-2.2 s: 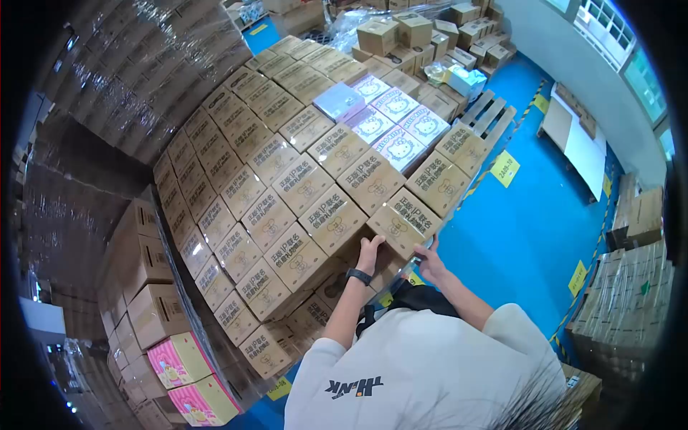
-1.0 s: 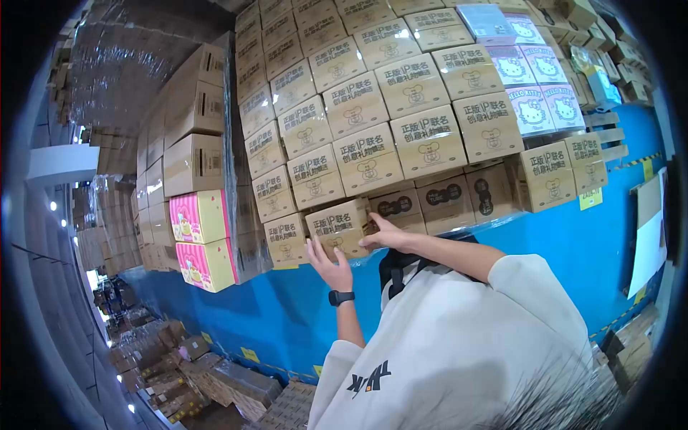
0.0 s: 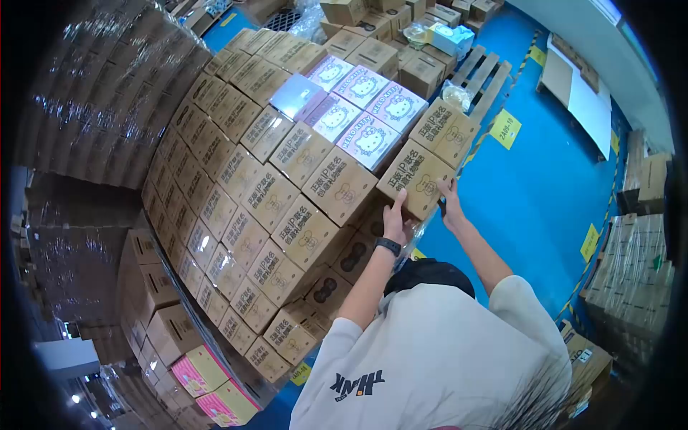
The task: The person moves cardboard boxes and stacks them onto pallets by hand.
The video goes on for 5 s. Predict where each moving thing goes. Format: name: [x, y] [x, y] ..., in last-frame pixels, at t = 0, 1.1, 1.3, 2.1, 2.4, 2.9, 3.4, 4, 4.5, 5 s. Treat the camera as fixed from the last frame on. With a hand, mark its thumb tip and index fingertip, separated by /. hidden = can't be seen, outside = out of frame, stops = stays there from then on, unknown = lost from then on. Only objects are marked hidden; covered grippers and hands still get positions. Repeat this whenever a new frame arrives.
brown printed cardboard box: [417, 178] [323, 302] [325, 305] [321, 302] [317, 301] [314, 306] [314, 306] [314, 306] hidden hidden
brown printed cardboard box: [446, 131] [446, 131] [446, 131] [446, 131] [444, 134] [435, 151] [386, 247] [344, 267] hidden hidden
left hand: [403, 190]/[405, 193] [316, 320]/[287, 314] [319, 320]/[287, 319] [363, 311]/[336, 294] [343, 316]/[333, 297] [407, 213]/[394, 205] [378, 264]/[350, 251] [349, 321]/[342, 306] [381, 414]/[380, 412] [312, 425]/[310, 422]
right hand: [439, 179]/[445, 172] [347, 317]/[355, 292] [346, 316]/[347, 285] [349, 298]/[346, 282] [464, 110]/[464, 101] [449, 138]/[441, 138] [399, 241]/[397, 233] [366, 264]/[362, 243] [335, 256]/[337, 236] outside

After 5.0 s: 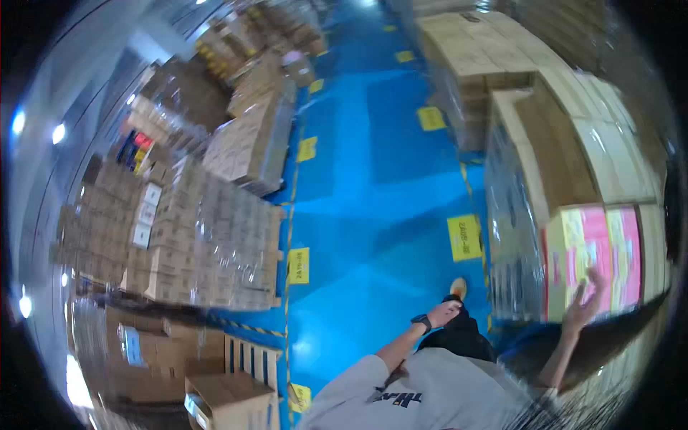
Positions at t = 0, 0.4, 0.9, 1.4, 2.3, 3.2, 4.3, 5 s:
small brown printed cardboard box: hidden hidden hidden hidden hidden [260, 78] [254, 82] [264, 101]
small brown printed cardboard box: hidden hidden hidden hidden hidden [257, 69] [251, 79] [252, 109]
left hand: [453, 314]/[456, 307] [364, 336]/[364, 338] [323, 206]/[326, 209] [288, 143]/[290, 146] [258, 73]/[260, 73] [262, 69]/[255, 73] [254, 74]/[245, 81] [236, 82]/[238, 82]
right hand: [587, 281]/[591, 272] [397, 177]/[395, 172] [340, 163]/[346, 169] [286, 111]/[294, 118] [283, 72]/[287, 75] [267, 62]/[262, 62] [251, 72]/[244, 78] [251, 97]/[248, 101]

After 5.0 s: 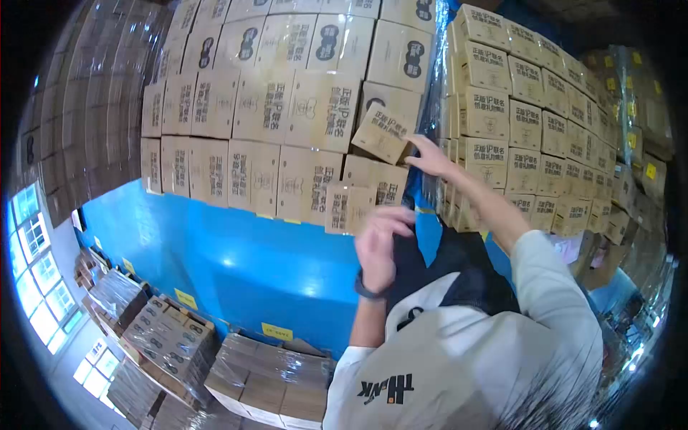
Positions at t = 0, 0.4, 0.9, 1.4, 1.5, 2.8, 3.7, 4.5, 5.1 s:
small brown printed cardboard box: hidden hidden hidden [578, 224] [576, 226] [361, 214] [435, 229] [383, 219] [358, 212]
small brown printed cardboard box: hidden hidden hidden hidden hidden hidden [603, 216] [574, 184] [383, 128]
left hand: [393, 230]/[403, 231] outside [619, 275]/[612, 289] [556, 217]/[547, 204] [561, 220]/[553, 208] [341, 221]/[324, 220] [463, 268]/[457, 260] [389, 236]/[361, 229] [368, 214]/[316, 210]
right hand: [407, 162]/[402, 139] [492, 210]/[490, 200] [563, 238]/[576, 229] [571, 229]/[573, 222] [567, 231]/[570, 224] [509, 210]/[511, 200] [594, 224]/[610, 213] [592, 203]/[581, 188] [400, 176]/[410, 137]

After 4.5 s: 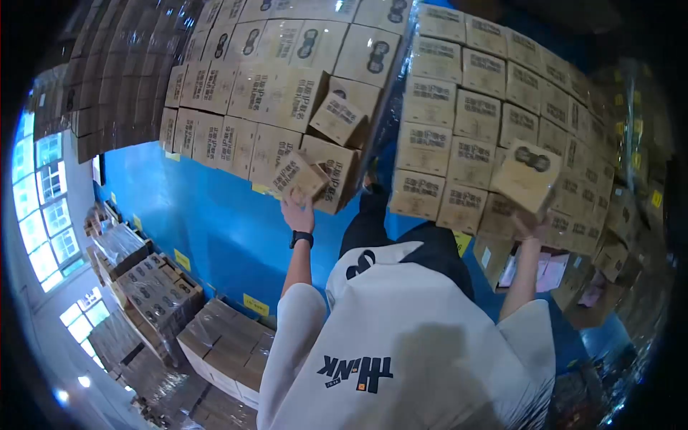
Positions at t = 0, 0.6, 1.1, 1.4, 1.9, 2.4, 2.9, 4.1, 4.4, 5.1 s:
small brown printed cardboard box: [299, 177] [292, 175] [296, 179] [298, 177] [431, 193] [510, 221] [500, 217] [464, 208] stops
small brown printed cardboard box: [527, 177] [333, 113] [333, 112] [333, 112] [333, 112] [333, 112] [333, 112] [333, 112] [340, 110] [340, 114]
left hand: [312, 198]/[291, 188] [303, 180]/[268, 173] [261, 198]/[261, 202] [281, 185]/[289, 185] [390, 199]/[388, 182] [465, 202]/[454, 186] [413, 188]/[397, 185] [333, 153]/[308, 129] [337, 134]/[332, 92] [343, 132]/[326, 92]
right hand: [548, 199]/[535, 181] [332, 150]/[350, 119] [331, 157]/[340, 151] [300, 184]/[320, 167] [449, 210]/[453, 193] [516, 236]/[521, 230] [510, 230]/[522, 221] [503, 241]/[528, 237] [470, 278]/[497, 276] [467, 281]/[489, 267]

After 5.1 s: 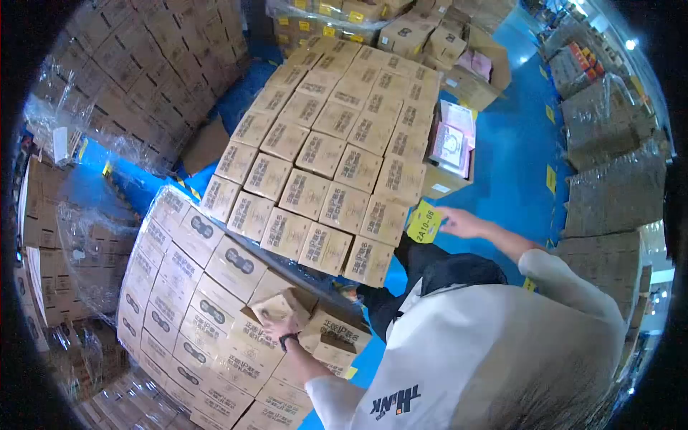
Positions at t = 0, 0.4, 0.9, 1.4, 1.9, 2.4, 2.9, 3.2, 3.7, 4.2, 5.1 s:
small brown printed cardboard box: [335, 350] [335, 350] [335, 350] [335, 350] [331, 353] [329, 342] [413, 168] [426, 108] [410, 123] [411, 117] [410, 124]
small brown printed cardboard box: [282, 310] [365, 243] [416, 137] [406, 147] [401, 168] stops
left hand: [296, 315]/[258, 317] [409, 243]/[359, 240] [386, 248]/[360, 251] [377, 338]/[364, 352] [339, 347]/[310, 366] [340, 339]/[305, 353] [444, 171]/[410, 144] [404, 185]/[379, 186] [399, 215]/[391, 220] [389, 223]/[376, 229] [307, 317]/[277, 327]
right hand: [443, 231]/[434, 207] [395, 233]/[374, 207] [443, 112]/[434, 111] [421, 139]/[415, 125] [447, 204]/[436, 186] [403, 238]/[391, 225] [429, 156]/[413, 143] [448, 91]/[443, 87] [422, 109]/[417, 99] [421, 110]/[420, 91] [432, 237]/[421, 221]

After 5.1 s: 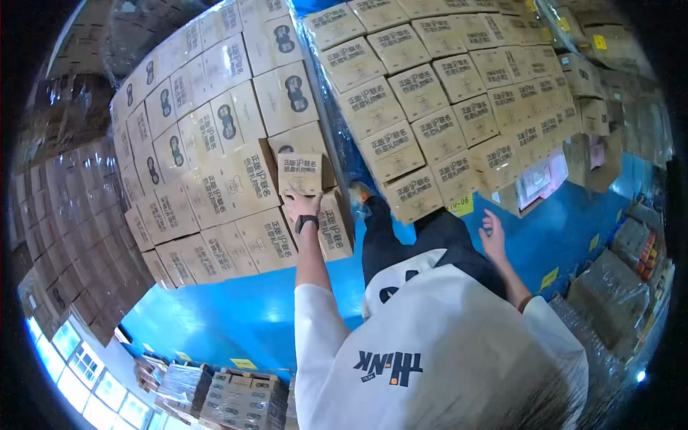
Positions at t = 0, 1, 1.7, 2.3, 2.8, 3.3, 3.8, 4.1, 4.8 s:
small brown printed cardboard box: [300, 174] [365, 170] [481, 167] [540, 143] [526, 143] [527, 139] hidden hidden hidden
left hand: [320, 195]/[284, 183] [393, 188]/[339, 163] [507, 176]/[476, 153] [555, 150]/[539, 128] [528, 152]/[511, 142] [490, 231]/[485, 222] [477, 247]/[473, 237] [465, 265]/[471, 260] [431, 394]/[432, 390]
right hand: [481, 231]/[487, 211] [469, 224]/[469, 211] [545, 162]/[547, 152] [564, 147]/[571, 132] [555, 159]/[560, 144] [510, 241]/[509, 237] [435, 312]/[429, 311] [405, 345]/[401, 342] [391, 377]/[391, 374]

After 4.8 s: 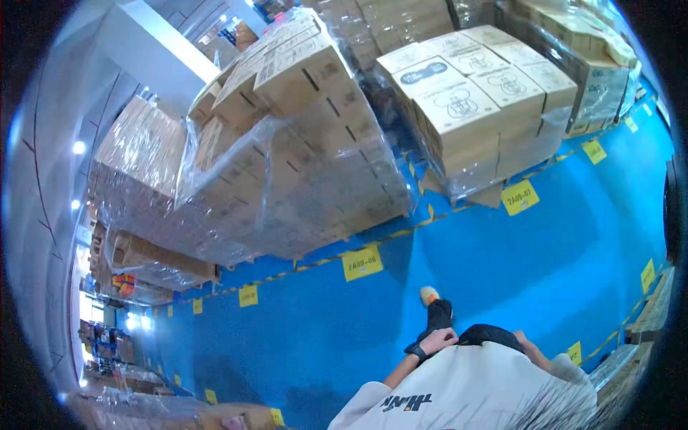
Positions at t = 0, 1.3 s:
left hand: [457, 339]/[454, 339] [368, 236]/[367, 239]
right hand: [508, 334]/[508, 339] [407, 196]/[415, 195]

